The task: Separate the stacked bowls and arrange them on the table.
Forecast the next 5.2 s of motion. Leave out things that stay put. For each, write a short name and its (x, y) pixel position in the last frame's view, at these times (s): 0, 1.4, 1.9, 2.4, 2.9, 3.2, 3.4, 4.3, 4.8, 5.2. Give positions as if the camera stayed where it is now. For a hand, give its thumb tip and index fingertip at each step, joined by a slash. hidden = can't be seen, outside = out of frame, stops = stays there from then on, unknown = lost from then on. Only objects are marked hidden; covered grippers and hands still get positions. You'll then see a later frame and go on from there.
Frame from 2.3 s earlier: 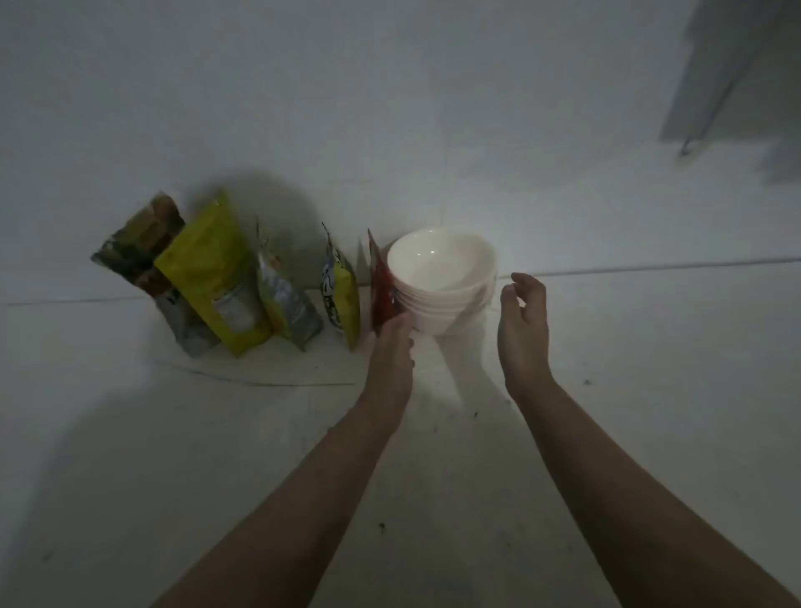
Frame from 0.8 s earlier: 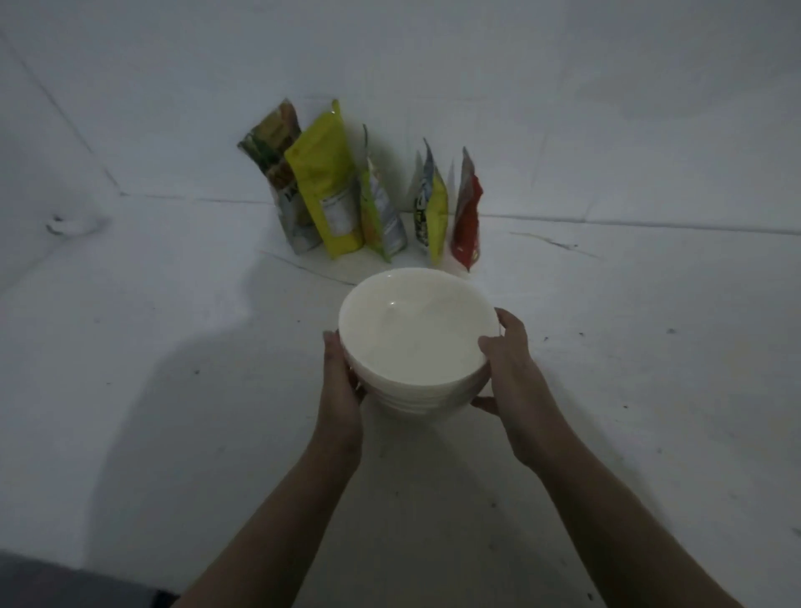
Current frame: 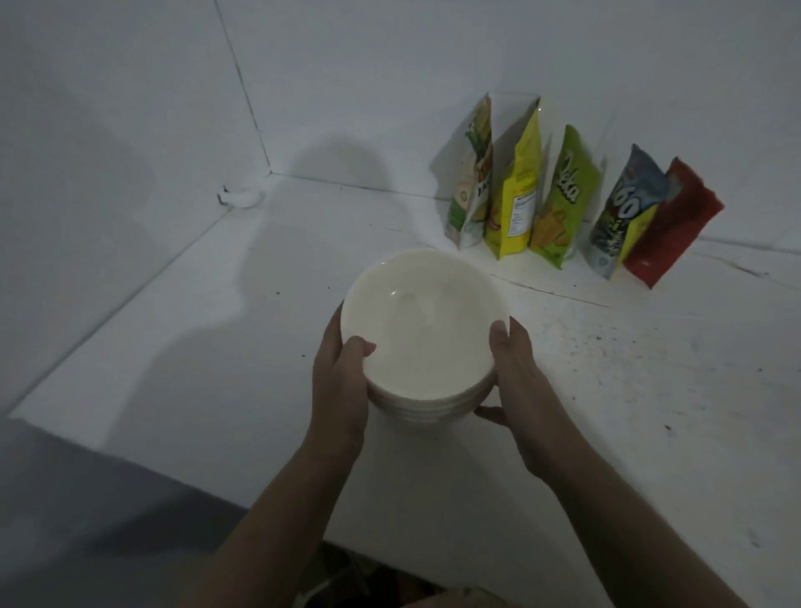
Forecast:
small white bowl: (425, 323) (758, 358) outside outside stops
small white bowl: hidden (627, 369) (718, 380) (735, 397) (692, 383) (711, 323) (684, 335) stops
small white bowl: hidden hidden hidden hidden hidden (606, 365) (590, 373) (625, 361) (531, 231) (500, 269)
small white bowl: hidden hidden hidden hidden hidden hidden hidden hidden (370, 225) (351, 248)
left hand: (367, 344)/(369, 297) (624, 332)/(612, 309) (709, 387)/(671, 347) (730, 419)/(696, 366) (668, 377)/(638, 340) (572, 358)/(546, 334) (550, 365)/(531, 340) (536, 330)/(532, 306) (295, 219)/(294, 199) unknown
right hand: (501, 317)/(495, 302) outside outside outside (796, 394)/(774, 358) (789, 360)/(783, 338) (750, 365)/(750, 355) (697, 356)/(697, 325) (594, 262)/(607, 233) (527, 315)/(553, 294)

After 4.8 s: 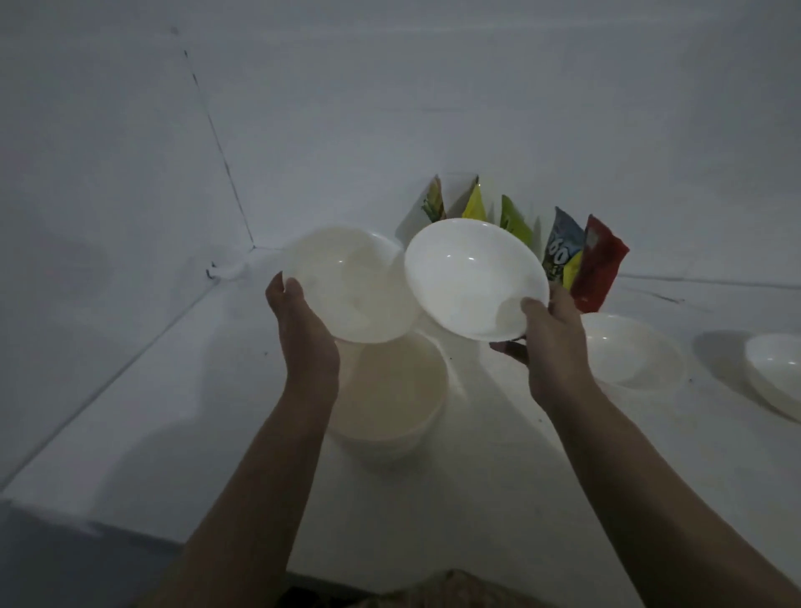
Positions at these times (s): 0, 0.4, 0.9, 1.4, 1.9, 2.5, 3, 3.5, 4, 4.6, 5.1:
small white bowl: (477, 278) (464, 313) (457, 329) stops
small white bowl: (349, 283) (334, 305) (321, 323) stops
large cream bowl: (382, 386) (382, 386) (382, 386) (383, 383) (452, 402) (501, 422) (496, 419) (534, 413) (524, 422) (555, 445) (685, 478)
large cream bowl: hidden hidden hidden hidden (452, 414) (494, 426) (490, 424) (502, 409) (501, 415) (535, 444) (610, 461)
large cream bowl: hidden hidden hidden hidden (410, 409) (463, 417) (451, 415) (414, 397) (369, 403) stops
right hand: (529, 299)/(536, 276) (489, 350)/(509, 331) (481, 353)/(501, 349) (473, 380)/(443, 375) (520, 407)/(503, 394) (499, 356)/(474, 377) (487, 358)/(461, 368) (535, 364)/(507, 361) (521, 368)/(497, 361) (570, 390)/(529, 386) (720, 403)/(654, 407)

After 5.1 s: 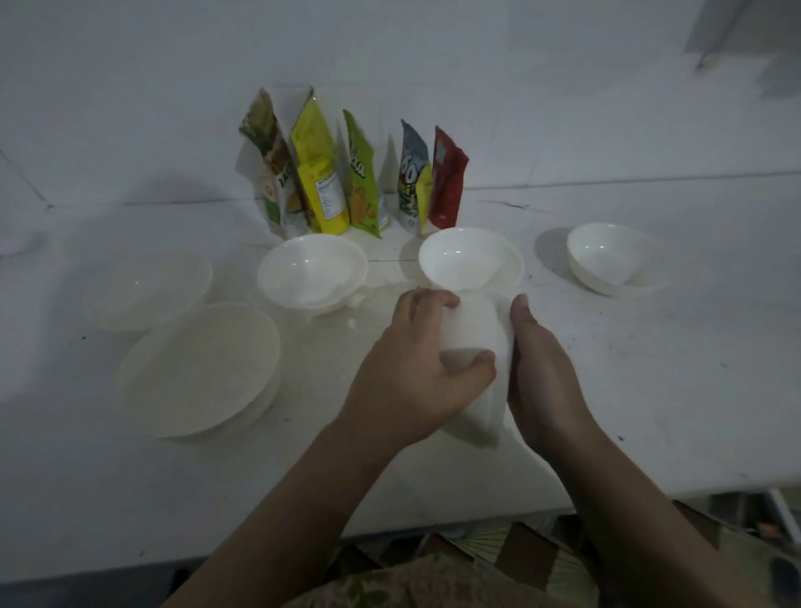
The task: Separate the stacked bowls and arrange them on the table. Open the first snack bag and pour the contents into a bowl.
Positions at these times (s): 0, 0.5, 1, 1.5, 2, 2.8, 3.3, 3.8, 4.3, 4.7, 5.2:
large cream bowl: (503, 366) (525, 347) (511, 344) (538, 304) (602, 330) (593, 323) (593, 323) hidden hidden hidden hidden
large cream bowl: (466, 364) (500, 350) (486, 347) (424, 325) (413, 333) (411, 343) (396, 336) stops
tan and green snack pouch: (270, 163) (270, 163) (270, 163) (270, 163) (270, 163) (270, 163) (270, 163) (270, 164) (261, 151) (166, 112) outside
left hand: (495, 354)/(464, 296) (547, 357)/(516, 299) (535, 348)/(480, 277) (380, 304)/(382, 290) (367, 316)/(374, 320) (354, 332)/(353, 313) (219, 163)/(227, 152) (234, 163)/(246, 170) (235, 148)/(266, 150) (83, 103)/(165, 128) outside
right hand: (521, 294)/(469, 309) (552, 296)/(526, 312) (532, 296)/(503, 310) (575, 263)/(547, 283) (554, 328)/(577, 354) (515, 304)/(504, 295) (309, 140)/(301, 142) (232, 119)/(261, 107) (230, 85)/(228, 88) (120, 20)/(88, 15) outside

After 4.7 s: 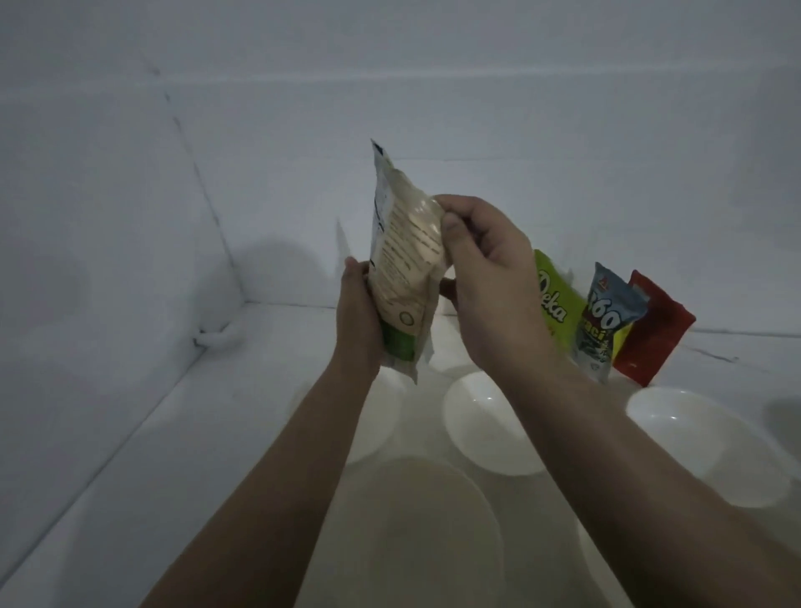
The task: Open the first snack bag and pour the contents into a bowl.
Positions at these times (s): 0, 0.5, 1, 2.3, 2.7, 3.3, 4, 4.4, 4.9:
tan and green snack pouch: (405, 263) (214, 500) (197, 555) (175, 544) (179, 532) (224, 505) (194, 478) (218, 364) (255, 346)
left hand: (352, 260)/(402, 278) (104, 521)/(177, 497) (122, 527)/(137, 517) (105, 506)/(133, 526) (26, 518)/(61, 540) (151, 537)/(192, 549) (113, 494)/(155, 470) (128, 382)/(165, 365) (158, 325)/(180, 321)
right hand: (448, 221)/(420, 216) (245, 456)/(191, 476) (192, 513)/(144, 553) (118, 496)/(151, 518) (179, 469)/(191, 505) (140, 490)/(162, 519) (201, 497)/(210, 519) (233, 339)/(238, 333) (290, 298)/(293, 305)

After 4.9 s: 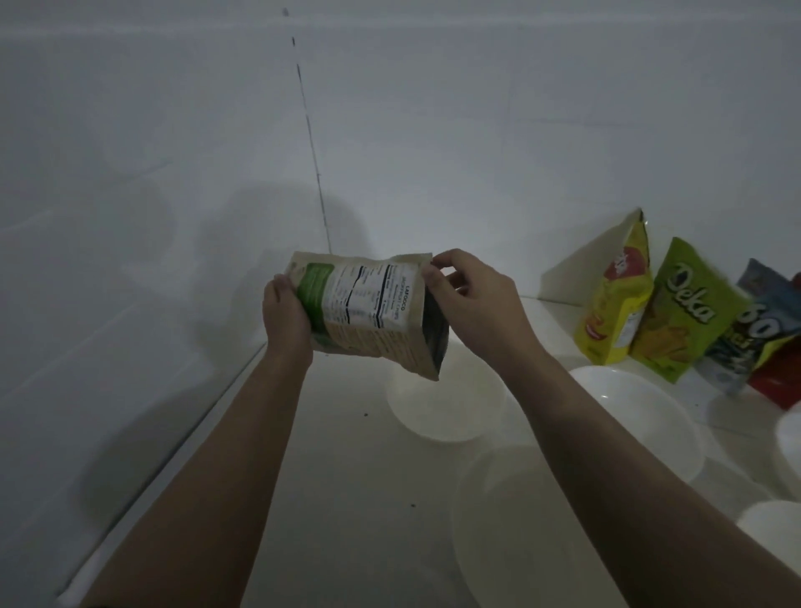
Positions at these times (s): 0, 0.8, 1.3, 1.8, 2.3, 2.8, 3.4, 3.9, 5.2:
tan and green snack pouch: (367, 308) (379, 312) (367, 317) (361, 311) (356, 315) (355, 311) (351, 310) (360, 309) (579, 336)
left hand: (278, 277)/(293, 275) (298, 258)/(317, 272) (282, 264)/(303, 274) (276, 258)/(299, 266) (271, 259)/(292, 271) (271, 264)/(291, 272) (265, 266)/(284, 269) (270, 274)/(287, 270) (498, 265)/(507, 292)
right hand: (431, 262)/(428, 271) (455, 303)/(453, 311) (443, 300)/(441, 308) (438, 301)/(435, 308) (433, 302)/(430, 312) (438, 295)/(432, 302) (433, 298)/(424, 304) (439, 271)/(426, 270) (686, 352)/(674, 355)

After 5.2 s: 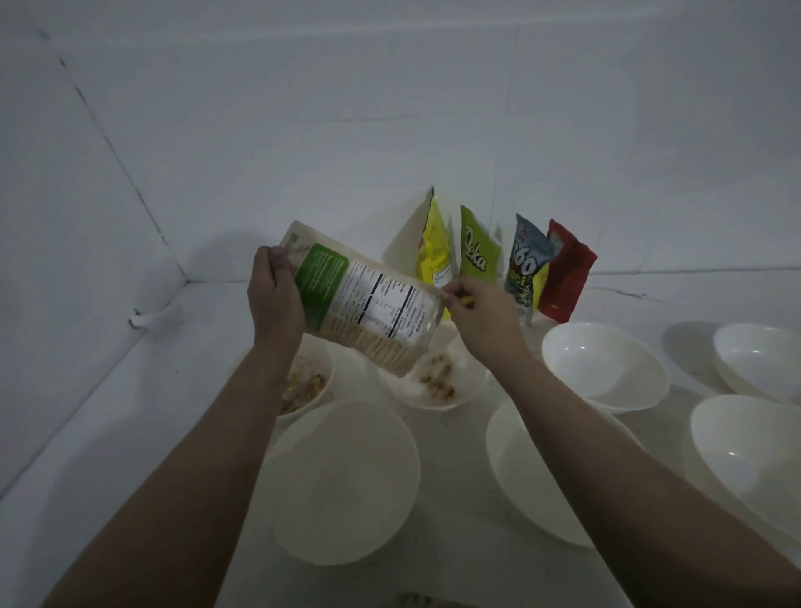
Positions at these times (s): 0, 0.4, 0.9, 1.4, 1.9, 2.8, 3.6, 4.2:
tan and green snack pouch: (362, 298) (362, 296) (365, 294) (398, 287) (433, 286) (417, 302) (432, 267) (413, 281)
left hand: (278, 250)/(294, 273) (279, 243)/(295, 267) (289, 245)/(300, 268) (323, 261)/(306, 256) (400, 267)/(404, 259) (375, 263)/(388, 263) (393, 332)/(399, 314) (377, 269)/(379, 266)
right hand: (446, 294)/(441, 299) (446, 291)/(440, 298) (417, 278)/(422, 292) (444, 267)/(436, 277) (490, 265)/(474, 258) (476, 252)/(466, 249) (500, 214)/(489, 221) (441, 250)/(458, 234)

